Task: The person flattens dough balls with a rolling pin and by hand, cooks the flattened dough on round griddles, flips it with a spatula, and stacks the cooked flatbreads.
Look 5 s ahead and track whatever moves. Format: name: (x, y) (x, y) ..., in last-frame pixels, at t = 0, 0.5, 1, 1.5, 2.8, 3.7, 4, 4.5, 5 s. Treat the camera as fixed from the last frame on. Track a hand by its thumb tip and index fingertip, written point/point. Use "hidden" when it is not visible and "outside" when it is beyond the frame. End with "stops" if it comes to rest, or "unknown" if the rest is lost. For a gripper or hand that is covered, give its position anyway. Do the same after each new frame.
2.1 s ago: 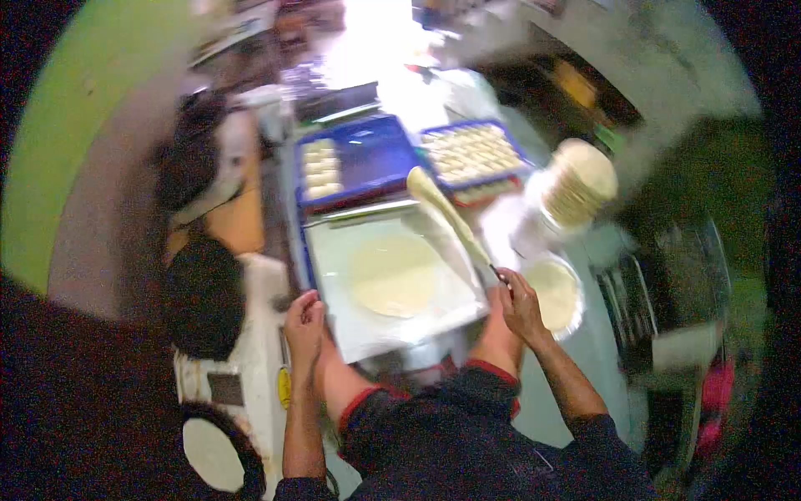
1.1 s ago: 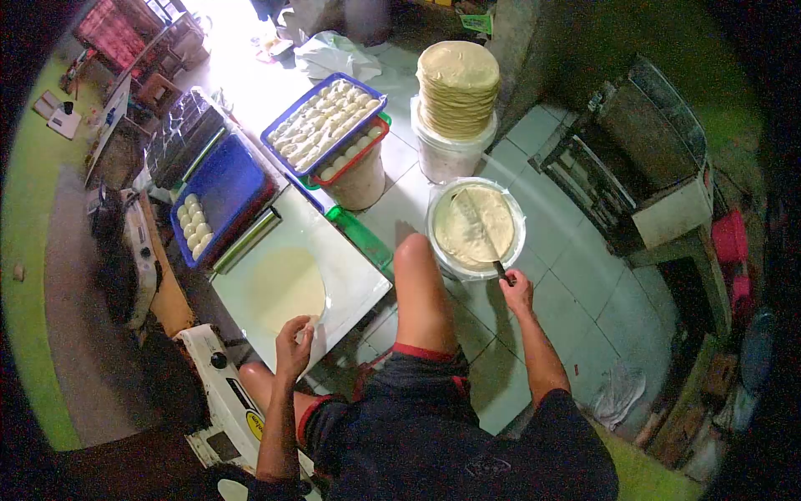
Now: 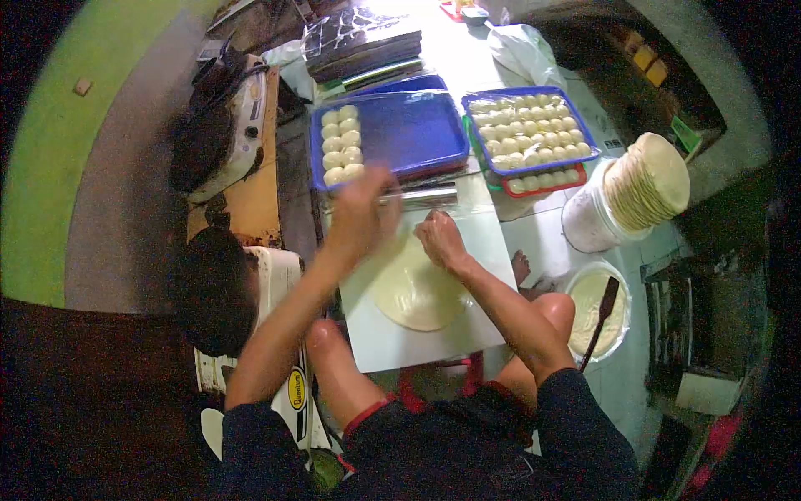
round flatbread: (419, 283) (421, 285) (418, 318) (186, 307) (215, 288) stops
piece of pale dough: (354, 172) (354, 172) (354, 172) (354, 172) (354, 172) (353, 171) (346, 169) (409, 285) (422, 277)
clear plastic sheet: (390, 157) (382, 141) (382, 141) (382, 141) (382, 141) hidden hidden (406, 168) (431, 271)
left hand: (395, 199)/(393, 175) (404, 253)/(401, 242) (396, 306)/(405, 314) (151, 301)/(168, 304) (200, 246)/(194, 237) (371, 283)/(335, 264) (399, 283)/(386, 269) (366, 193)/(354, 180) (412, 336)/(409, 325)
right hand: (418, 231)/(422, 234) (438, 255)/(442, 242) (423, 311)/(401, 287) (175, 289)/(160, 266) (246, 347)/(255, 333) (344, 176)/(363, 166) (339, 177)/(346, 164) (377, 293)/(386, 250) (506, 211)/(505, 196)

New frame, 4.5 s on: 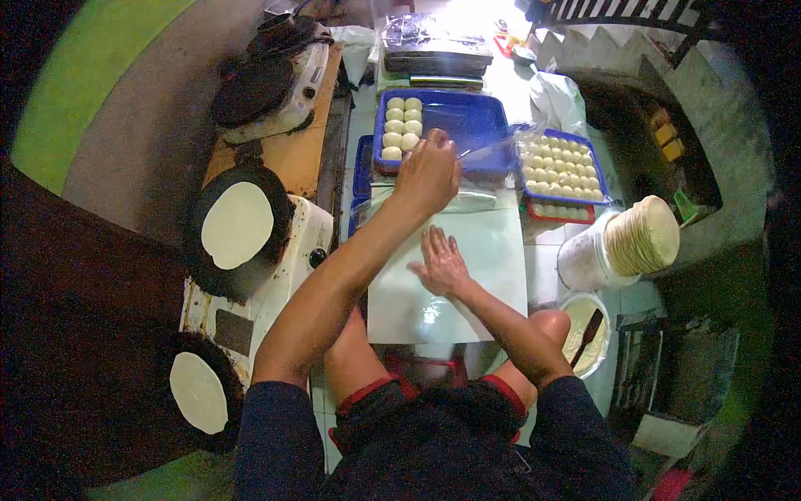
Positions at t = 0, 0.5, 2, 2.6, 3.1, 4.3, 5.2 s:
dark long-handled spatula: (586, 339) (586, 339) (586, 339) (586, 339) (586, 339) (587, 346) (246, 422)
steel rolling pin: (461, 198) (461, 198) (446, 256) (447, 250) (451, 257) (442, 192) (442, 192)
clear plastic sheet: (469, 163) (453, 262) stops
left hand: (456, 166)/(447, 153) (440, 308)/(441, 298) (423, 337)/(430, 332) (425, 345)/(430, 332) (424, 344)/(428, 330) (478, 272)/(471, 238) (324, 377)/(310, 359)
right hand: (410, 266)/(426, 229) (531, 224)/(531, 213) (430, 263)/(432, 241) (440, 242)/(441, 241) (430, 271)/(421, 248) (575, 344)/(605, 336) (296, 416)/(279, 411)

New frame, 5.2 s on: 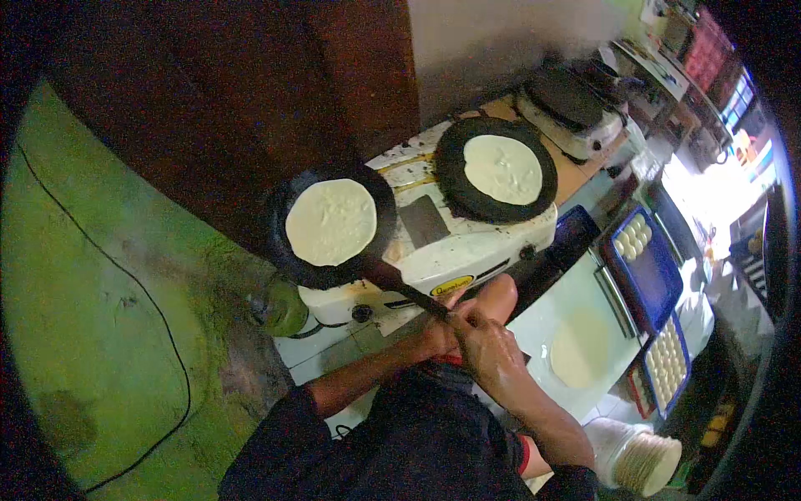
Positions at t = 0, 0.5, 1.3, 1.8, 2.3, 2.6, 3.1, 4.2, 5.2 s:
dark long-handled spatula: (419, 297) (363, 227) (447, 235) (385, 231) (592, 412) outside (531, 492) (572, 476) (572, 476)
round flatbread: (330, 222) (307, 213) (328, 209) (335, 211) (604, 343) (581, 497) (560, 478) stops
clear plastic sheet: (573, 344) (573, 344) (573, 344) (573, 344) (573, 344) (573, 344) (573, 344) (566, 348) (643, 271)
left hand: (469, 327)/(468, 304) (439, 330)/(438, 311) (327, 221)/(345, 189) (331, 243)/(359, 236) (551, 311)/(558, 316) (582, 404)/(582, 407) (558, 398)/(557, 402) (593, 332)/(597, 326) (599, 327)/(595, 324)
right hand: (473, 336)/(461, 319) (374, 238)/(367, 227) (491, 268)/(482, 254) (393, 248)/(381, 230) (573, 436)/(585, 425) outside (525, 492)/(528, 497) (587, 477)/(589, 475) (607, 354)/(604, 350)

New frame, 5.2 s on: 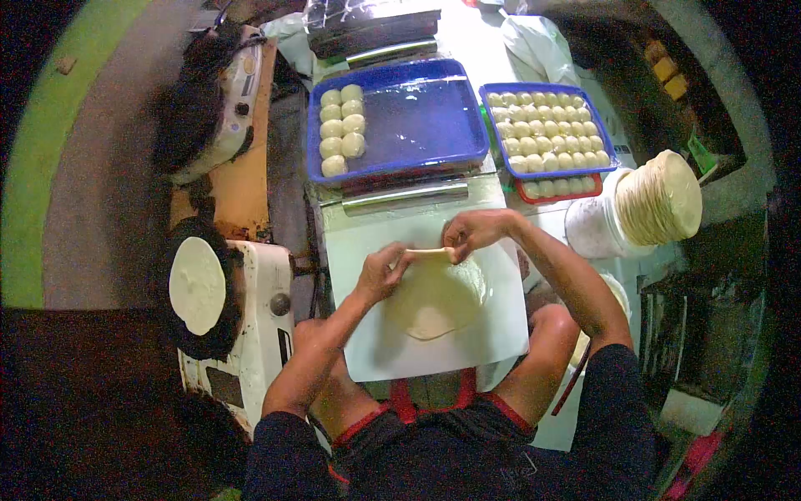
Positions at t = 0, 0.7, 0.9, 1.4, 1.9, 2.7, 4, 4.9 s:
piece of pale dough: (433, 292) (316, 432) (214, 450) (216, 443) stops
piece of pale dough: (353, 145) (353, 145) (353, 145) (353, 145) (353, 145) (353, 145) (423, 286) (424, 294)
clear plastic sheet: (400, 132) (400, 132) (400, 132) (400, 132) (400, 132) (400, 132) (395, 173) (433, 286)
left hand: (411, 255)/(406, 255) (283, 436)/(293, 425) (195, 476)/(194, 465) (259, 498)/(259, 490) (216, 469)/(202, 467) (309, 186)/(301, 199) (338, 211)/(337, 208) (387, 365)/(390, 353)
right hand: (451, 267)/(450, 255) (283, 441)/(252, 416) (188, 456)/(171, 447) (243, 461)/(246, 459) (216, 457)/(201, 440) (481, 291)/(478, 277) (392, 291)/(394, 259) (493, 210)/(490, 188)

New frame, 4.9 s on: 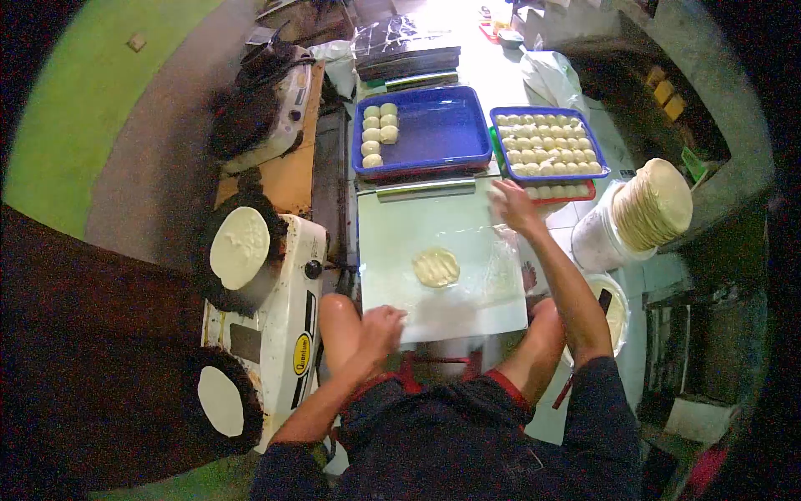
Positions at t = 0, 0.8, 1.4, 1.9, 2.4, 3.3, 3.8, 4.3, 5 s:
dark long-handled spatula: (601, 308) (601, 308) (601, 308) (601, 308) (601, 308) (601, 308) (601, 308) (589, 339) (302, 284)
steel rolling pin: (425, 190) (428, 268) (428, 245) (436, 250) (433, 247) (446, 256) (428, 220) (426, 189) (426, 189)
left hand: (400, 326)/(404, 315) (429, 336)/(435, 329) (426, 336)/(432, 333) (428, 334)/(434, 330) (426, 338)/(433, 333) (425, 338)/(433, 331) (438, 320)/(438, 306) (455, 247)/(435, 217) (380, 304)/(356, 275)
right hand: (494, 197)/(491, 180) (421, 282)/(409, 258) (414, 245)/(415, 224) (425, 258)/(418, 231) (420, 242)/(424, 241) (435, 275)/(425, 253) (420, 231)/(411, 207) (576, 349)/(608, 347) (343, 300)/(324, 287)

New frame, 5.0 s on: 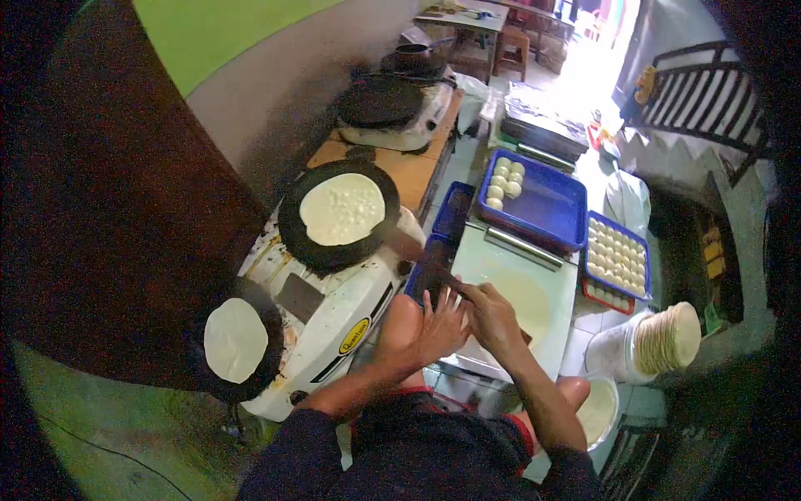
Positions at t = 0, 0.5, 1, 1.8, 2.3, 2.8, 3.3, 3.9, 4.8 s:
dark long-handled spatula: (444, 276) (375, 222) (394, 209) (440, 246) (609, 437) (582, 449) (589, 428) (609, 403) (609, 403)
round flatbread: (342, 209) (336, 209) (326, 204) (396, 211) (627, 406) (599, 413) (602, 408) stops
clear plastic sheet: (513, 311) (513, 311) (513, 311) (513, 311) (513, 311) (513, 311) (513, 311) (560, 210) (546, 209)
left hand: (474, 323)/(464, 291) (409, 336)/(403, 320) (353, 223)/(344, 208) (348, 219)/(338, 206) (544, 345)/(545, 332) (523, 359)/(524, 348) (491, 364)/(503, 349) (571, 183)/(576, 171) (508, 286)/(503, 287)
right hand: (472, 305)/(462, 287) (382, 225)/(373, 217) (436, 237)/(433, 226) (451, 268)/(448, 243) (598, 450)/(607, 441) (573, 452)/(582, 450) (569, 447)/(570, 454) (551, 287)/(548, 287) (544, 297)/(530, 288)

